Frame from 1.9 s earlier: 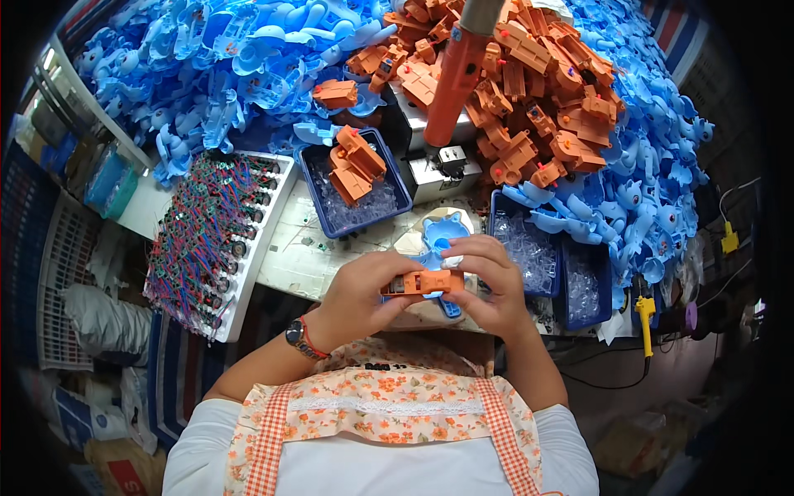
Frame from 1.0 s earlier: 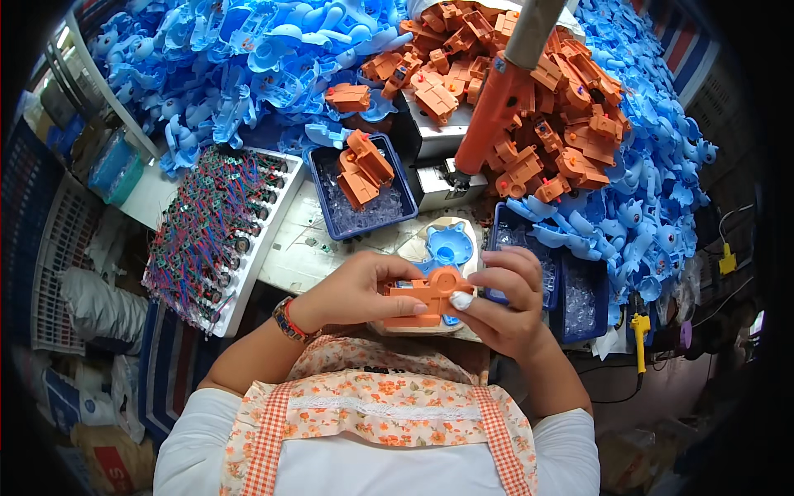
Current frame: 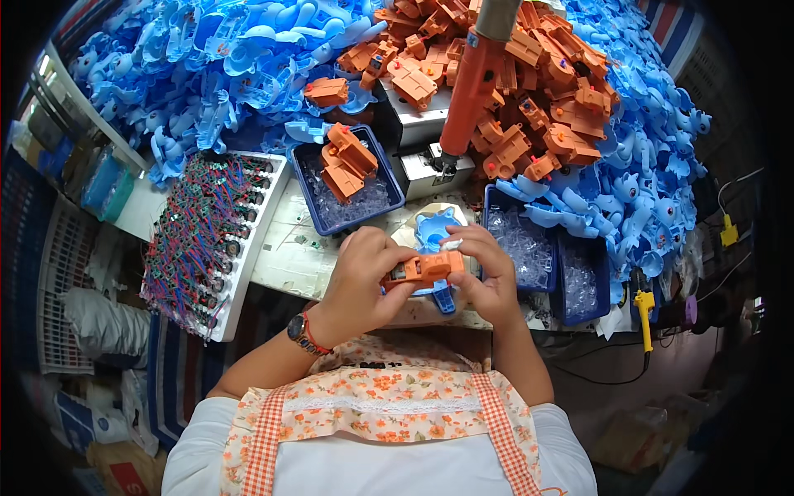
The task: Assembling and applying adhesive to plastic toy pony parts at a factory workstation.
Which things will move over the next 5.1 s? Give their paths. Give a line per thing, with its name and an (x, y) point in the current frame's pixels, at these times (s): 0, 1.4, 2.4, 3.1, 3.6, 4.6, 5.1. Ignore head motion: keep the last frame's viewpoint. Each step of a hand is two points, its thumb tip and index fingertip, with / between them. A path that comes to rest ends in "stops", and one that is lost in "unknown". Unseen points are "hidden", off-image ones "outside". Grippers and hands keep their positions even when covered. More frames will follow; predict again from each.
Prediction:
yellow soldering gun: (645, 306) (656, 318) (632, 288) (607, 278) (376, 315) (302, 280) (292, 287)
red and blue wire harness with small speaker: hidden hidden hidden (167, 309) (307, 281) (353, 296) (365, 294)
left hand: (408, 284)/(413, 257) (175, 244)/(167, 231) (214, 303)/(211, 301) (144, 297)/(147, 289) (276, 271)/(282, 257) (340, 294)/(348, 274) (363, 297)/(365, 287)
right hand: (445, 278)/(447, 247) (662, 311)/(666, 315) (646, 281)/(653, 276) (632, 270)/(627, 251) (449, 319)/(454, 279) (383, 280)/(382, 245) (382, 282)/(380, 250)

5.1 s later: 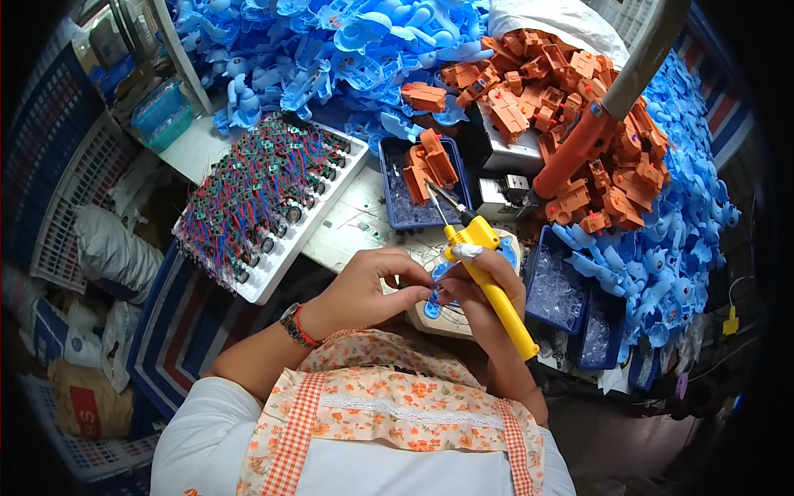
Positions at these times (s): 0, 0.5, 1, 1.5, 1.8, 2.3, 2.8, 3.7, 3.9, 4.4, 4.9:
yellow soldering gun: (480, 255) (540, 302) (524, 355) (494, 361) (477, 358) (476, 353) (491, 354) (489, 358) (487, 356) (522, 359) (560, 345)
red and blue wire harness with small speaker: (429, 293) (416, 265) (427, 284) (423, 288) (423, 290) (426, 291) (437, 293) stops
left hand: (425, 295)/(429, 287) (413, 263)/(415, 258) (435, 279)/(433, 278) (435, 287)/(430, 285) (435, 289)/(432, 286) (437, 288)/(435, 287) (444, 293)/(443, 289) stops
right hand: (447, 286)/(459, 256) (537, 322)/(549, 282) (512, 367)/(550, 346) (473, 371)/(512, 351) (456, 367)/(487, 352) (455, 362)/(485, 348) (473, 362)/(505, 348) (469, 365)/(501, 357) (468, 366)/(500, 353) (507, 373)/(544, 348) (585, 344)/(580, 325)

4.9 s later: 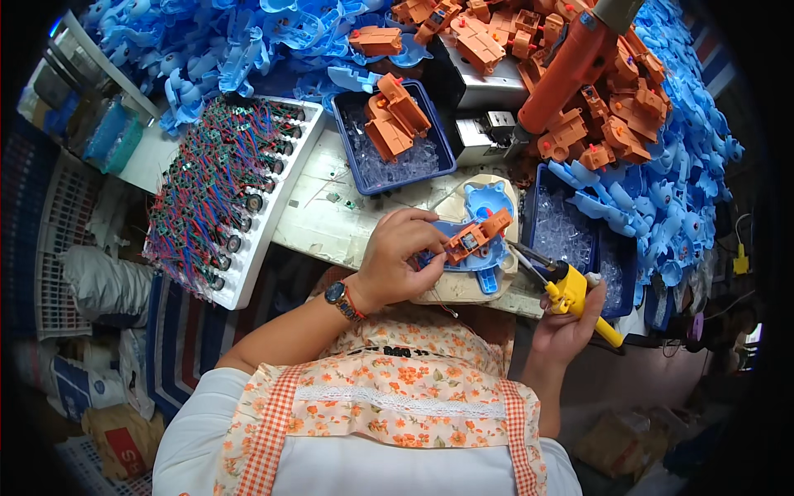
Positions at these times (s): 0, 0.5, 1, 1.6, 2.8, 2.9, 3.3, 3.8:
yellow soldering gun: (572, 298) (537, 302) (523, 296) (533, 297) (551, 303) stops
red and blue wire harness with small speaker: (424, 259) (426, 250) (429, 251) (430, 251) (418, 241) (421, 240) (429, 230) (437, 249)
left hand: (437, 257)/(434, 253) (439, 244)/(437, 241) (441, 243)/(437, 243) (442, 244)/(438, 244) (417, 251)/(422, 241) (420, 245)/(421, 239) (433, 226)/(435, 203) (438, 228)/(446, 224)
right hand: (600, 295)/(592, 273) (528, 308)/(565, 294) (511, 297)/(544, 288) (525, 302)/(555, 286) (544, 308)/(572, 296) (544, 309)/(572, 297) unknown

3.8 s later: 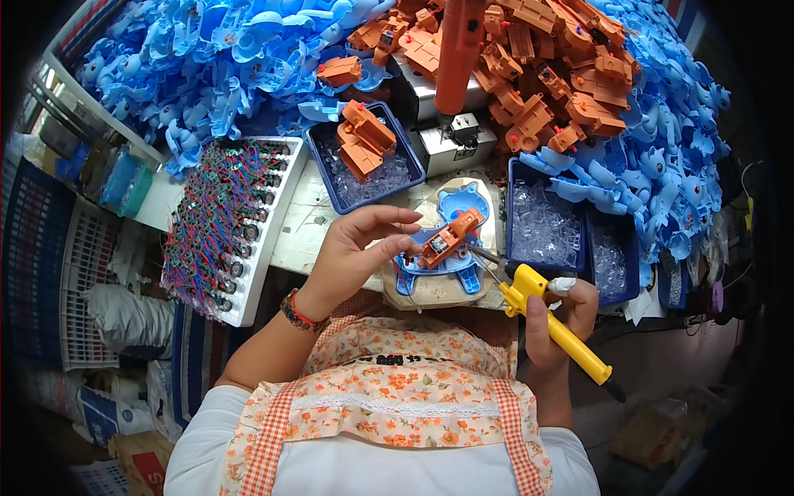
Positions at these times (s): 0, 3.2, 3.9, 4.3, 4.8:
yellow soldering gun: (532, 298) (552, 296) (537, 302) (512, 307) (513, 307)
left hand: (405, 235)/(415, 231) (443, 273)/(448, 258) (430, 246)/(429, 239) (437, 254)/(433, 246) (433, 255)/(433, 246)
right hand: (526, 300)/(556, 288) (548, 308)/(577, 291) (530, 309)/(559, 295) (502, 315)/(531, 302) (502, 317)/(534, 302)

